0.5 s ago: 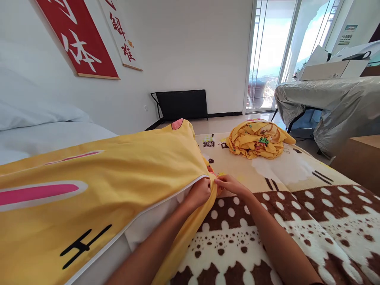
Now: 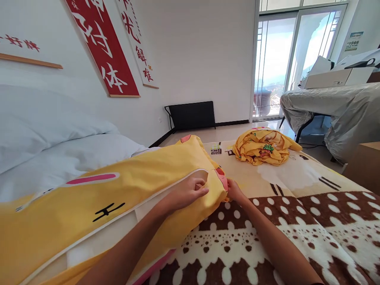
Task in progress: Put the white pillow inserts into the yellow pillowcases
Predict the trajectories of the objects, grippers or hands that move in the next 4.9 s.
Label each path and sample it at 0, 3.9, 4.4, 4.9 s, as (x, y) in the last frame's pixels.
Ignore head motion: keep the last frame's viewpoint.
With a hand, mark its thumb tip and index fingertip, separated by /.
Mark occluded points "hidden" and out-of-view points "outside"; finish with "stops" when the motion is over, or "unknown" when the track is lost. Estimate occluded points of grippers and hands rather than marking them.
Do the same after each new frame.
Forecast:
pillow in yellow rabbit pillowcase: (113, 210) (216, 222) (211, 223) (204, 224)
right hand: (219, 186)/(218, 187) (326, 236)/(330, 244) unknown

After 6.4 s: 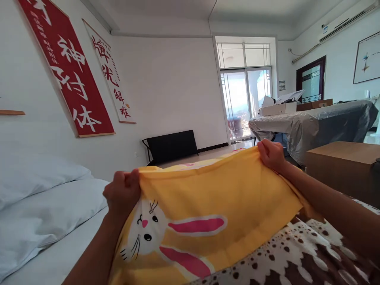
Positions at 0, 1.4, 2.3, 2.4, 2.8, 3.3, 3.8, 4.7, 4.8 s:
pillow in yellow rabbit pillowcase: (211, 210) (213, 180) (220, 182) (219, 182) (216, 182) (217, 184) (216, 181) (205, 191) (205, 193)
left hand: (136, 172)/(130, 180) (182, 208)/(181, 214) (175, 222)/(178, 219) (176, 219)/(178, 218) (175, 211)/(175, 214) (174, 208)/(175, 215) (162, 206)/(161, 215) (155, 217)/(148, 234) (154, 218)/(149, 233)
right hand: (260, 145)/(264, 153) (192, 219)/(188, 209) (199, 217)/(191, 218) (199, 216)/(192, 217) (213, 203)/(209, 203) (221, 202)/(218, 200) (221, 203)/(221, 205) (228, 215)/(227, 216) (227, 215)/(227, 216)

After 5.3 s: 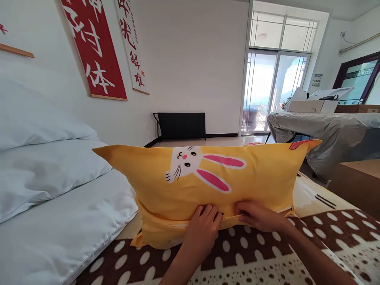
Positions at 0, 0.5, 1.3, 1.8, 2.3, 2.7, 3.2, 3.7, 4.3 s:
pillow in yellow rabbit pillowcase: (215, 188) (217, 181) (217, 181) (222, 176) (228, 182) (226, 182) stops
left hand: (214, 223)/(218, 221) (208, 203)/(206, 208) (209, 206)/(205, 213) (183, 203)/(179, 208) (270, 225)/(276, 228) (272, 210)/(273, 213) (269, 213)/(271, 213) (257, 210)/(262, 210) (265, 207)/(266, 214)
right hand: (239, 219)/(241, 221) (277, 193)/(275, 197) (283, 180)/(286, 188) (265, 199)/(269, 204) (279, 215)/(290, 224) (274, 209)/(283, 220) (272, 210)/(280, 220) (277, 214)/(283, 223) (272, 209)/(279, 220)

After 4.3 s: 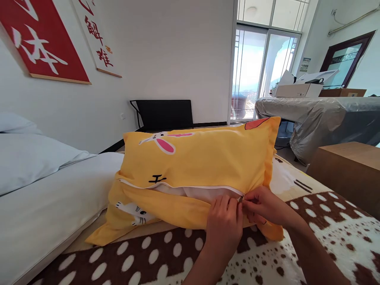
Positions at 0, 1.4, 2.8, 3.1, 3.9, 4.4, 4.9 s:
left hand: (238, 205)/(239, 211) (238, 210)/(240, 218) (229, 205)/(230, 218) (218, 197)/(217, 209) (199, 216)/(203, 221) (196, 234)/(197, 242) (182, 224)/(181, 234)
right hand: (245, 205)/(252, 218) (246, 208)/(248, 213) (236, 201)/(236, 206) (241, 203)/(239, 208) (237, 214)/(232, 216) (210, 225)/(203, 234) (212, 227)/(195, 224)

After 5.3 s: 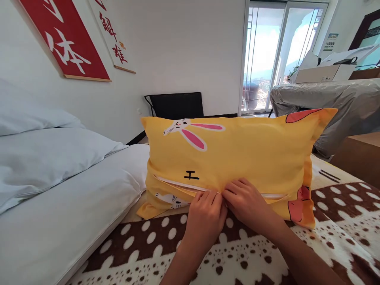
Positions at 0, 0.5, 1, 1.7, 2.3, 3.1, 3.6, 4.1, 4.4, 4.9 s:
pillow in yellow rabbit pillowcase: (230, 165) (231, 167) (232, 166) (231, 169) (232, 171) (233, 175) stops
left hand: (219, 201)/(221, 210) (200, 191)/(199, 199) (185, 188)/(186, 195) (177, 196)/(176, 204) (163, 190)/(164, 197) (157, 190)/(160, 194) (147, 194)/(150, 197) (158, 192)/(159, 193) (158, 195)/(157, 198) (156, 195)/(158, 198)
right hand: (227, 197)/(230, 205) (229, 197)/(223, 198) (228, 194)/(221, 196) (185, 193)/(183, 194) (188, 194)/(183, 195) (185, 196)/(184, 200) (185, 196)/(184, 200) (185, 196)/(184, 200) (185, 198)/(184, 202) (184, 199)/(184, 204)

